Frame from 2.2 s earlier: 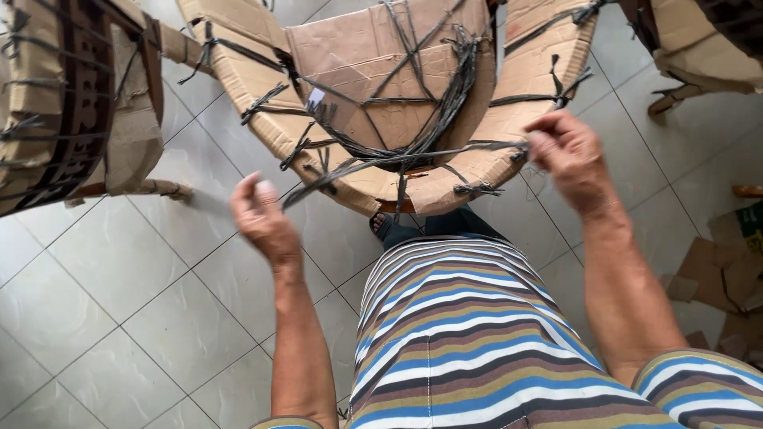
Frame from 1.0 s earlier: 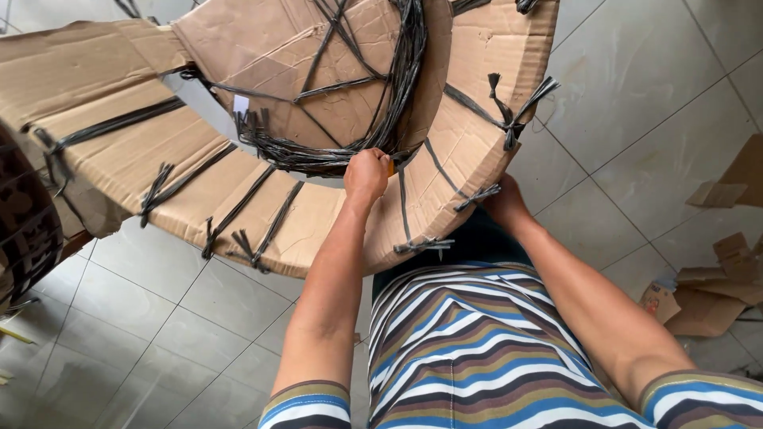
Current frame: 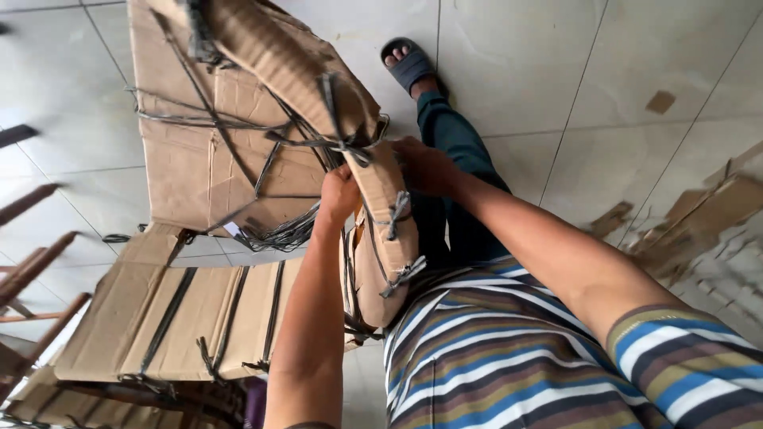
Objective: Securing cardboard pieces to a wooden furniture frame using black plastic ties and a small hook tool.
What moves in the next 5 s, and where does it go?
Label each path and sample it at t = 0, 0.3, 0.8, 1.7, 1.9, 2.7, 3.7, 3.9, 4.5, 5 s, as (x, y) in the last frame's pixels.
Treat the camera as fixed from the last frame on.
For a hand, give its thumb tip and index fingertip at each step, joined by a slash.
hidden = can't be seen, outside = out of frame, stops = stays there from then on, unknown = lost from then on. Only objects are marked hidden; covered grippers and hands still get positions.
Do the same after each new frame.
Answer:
black plastic tie: hidden hidden (419, 171) (450, 295) (437, 302) (390, 264) (393, 260) (396, 253) (411, 251) (390, 245)
left hand: (363, 175)/(369, 175) (366, 182)/(370, 188) (346, 215)/(349, 227) (381, 373)/(390, 363) (419, 351)/(413, 326) (396, 302)/(400, 295) (408, 296)/(397, 283) (392, 280)/(387, 272) (357, 293)/(369, 286) (409, 262)/(407, 256)
right hand: (400, 164)/(387, 146) (387, 169)/(384, 166) (480, 165)/(479, 167) (490, 294)/(493, 302) (463, 331)/(471, 337) (408, 305)/(397, 291) (405, 283)/(404, 282) (423, 279)/(410, 266) (481, 258)/(479, 263) (404, 306)/(389, 289)

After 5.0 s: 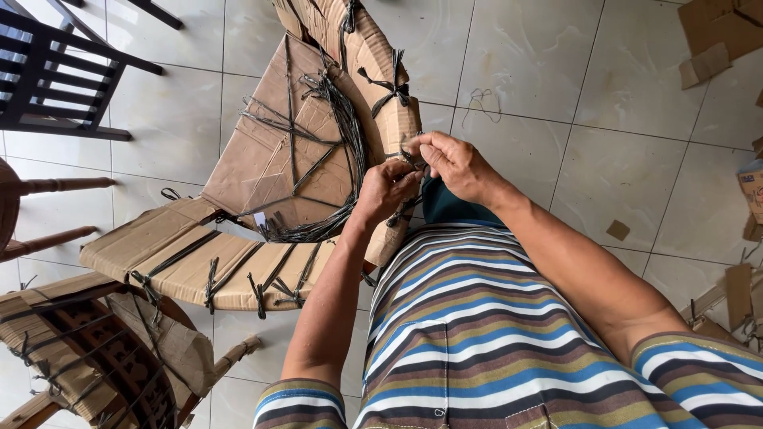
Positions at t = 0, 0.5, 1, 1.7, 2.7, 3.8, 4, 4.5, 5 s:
black plastic tie: (410, 162) (399, 157) (401, 154) (402, 165) (405, 173) (406, 181) stops
left hand: (420, 175)/(419, 176) (410, 161)/(411, 162) (409, 181)/(397, 153) (400, 181)/(398, 171) (397, 185)/(395, 187) (341, 225)/(340, 226) (342, 208)/(342, 208) (363, 186)/(356, 180) (372, 180)/(356, 179)
right hand: (421, 149)/(412, 150) (415, 168)/(408, 161) (410, 164)/(412, 160) (406, 176)/(407, 177) (415, 171)/(410, 168) (539, 224)/(533, 224) (531, 223)/(529, 222) (544, 225)/(541, 228) (548, 211)/(543, 217)

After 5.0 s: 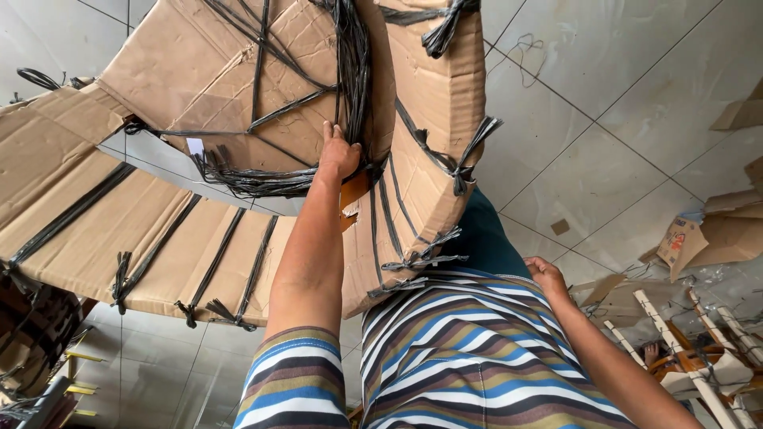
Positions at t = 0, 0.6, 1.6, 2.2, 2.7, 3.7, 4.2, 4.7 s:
black plastic tie: hidden (300, 60) (410, 306) (523, 342) (478, 357) (557, 193) (428, 151) (409, 139)
left hand: (358, 146)/(337, 128) (335, 135)/(315, 121) (471, 398)/(481, 349) (378, 358)/(411, 335) (473, 362)/(500, 333) (402, 170)/(391, 146) (383, 128)/(388, 126) (339, 119)/(350, 123)
right hand: (527, 265)/(519, 264) (528, 256)/(524, 255) (479, 376)/(468, 375) (565, 335)/(564, 315) (502, 348)/(488, 336) (556, 212)/(548, 202) (436, 160)/(431, 146) (429, 142)/(419, 140)

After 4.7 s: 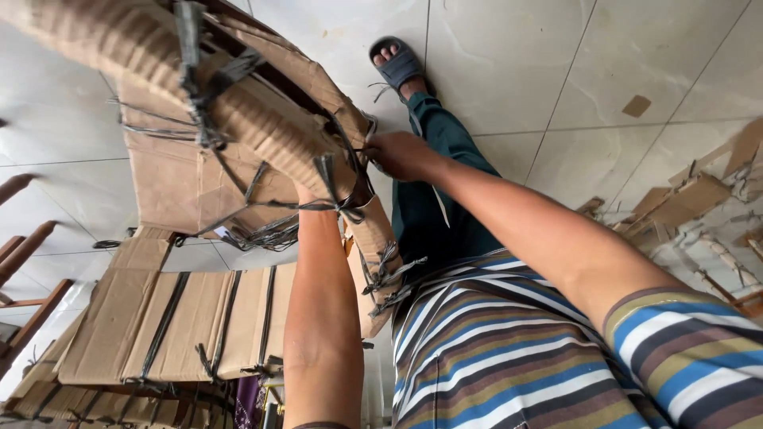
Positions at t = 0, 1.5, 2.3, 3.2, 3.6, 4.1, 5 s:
black plastic tie: (362, 153) (357, 295) (359, 262) (363, 276) (359, 273) (376, 259) (358, 273)
left hand: (298, 168)/(310, 165) (369, 282)/(380, 280) (347, 261)/(362, 268) (371, 296)/(359, 285) (370, 286)/(374, 284) (342, 304)/(360, 313) (377, 269)/(375, 261)
right hand: (372, 152)/(367, 152) (375, 341)/(357, 325) (375, 279)/(356, 264) (369, 273)/(372, 272) (372, 269)/(373, 268) (423, 215)/(425, 219) (357, 297)/(348, 284)

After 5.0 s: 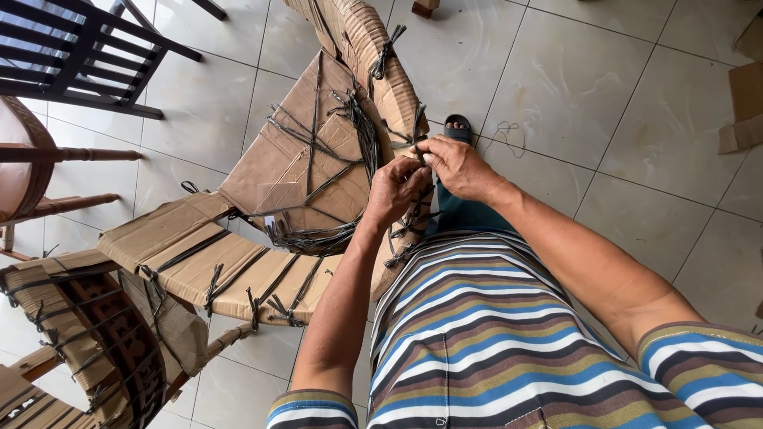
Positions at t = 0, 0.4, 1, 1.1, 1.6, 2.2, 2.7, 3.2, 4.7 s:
black plastic tie: (420, 157) (416, 156) (415, 154) (415, 155) (415, 160) (415, 166) (414, 166) (414, 174) (414, 174)
left hand: (428, 168)/(428, 167) (421, 161)/(420, 166) (422, 174)/(410, 152) (422, 174)/(410, 154) (416, 175)/(411, 156) (417, 179)/(415, 171) (415, 177)/(412, 178) (399, 188)/(400, 187) (367, 170)/(366, 170)
right hand: (422, 150)/(415, 151) (424, 159)/(418, 160) (422, 159)/(422, 157) (422, 160)/(420, 158) (423, 167)/(423, 169) (420, 166)/(415, 173) (420, 166)/(417, 169) (460, 166)/(462, 171) (366, 136)/(365, 133)

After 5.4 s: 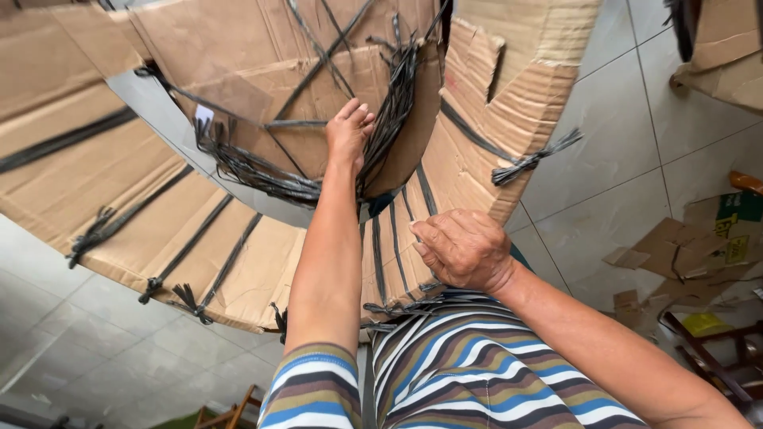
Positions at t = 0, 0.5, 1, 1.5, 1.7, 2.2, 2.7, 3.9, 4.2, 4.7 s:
thin frayed black plastic tie: (372, 113) (282, 105) stops
black plastic tie: hidden hidden hidden (368, 154) (370, 136) (401, 277) (472, 328) (396, 366) (384, 319) (527, 335)
left hand: (365, 108)/(354, 101) (316, 156)/(318, 138) (360, 176)/(344, 160) (357, 171)/(359, 174) (337, 165)/(340, 165) (394, 290)/(395, 281) (335, 361)/(333, 369) (249, 366)/(267, 370) (92, 297)/(110, 302) (207, 235)/(220, 245)
right hand: (420, 247)/(415, 226) (423, 260)/(420, 242) (415, 252)/(416, 235) (416, 249)/(418, 236) (414, 256)/(418, 242) (415, 264)/(400, 257) (641, 296)/(633, 316) (494, 371)/(485, 376) (594, 340)/(582, 343) outside

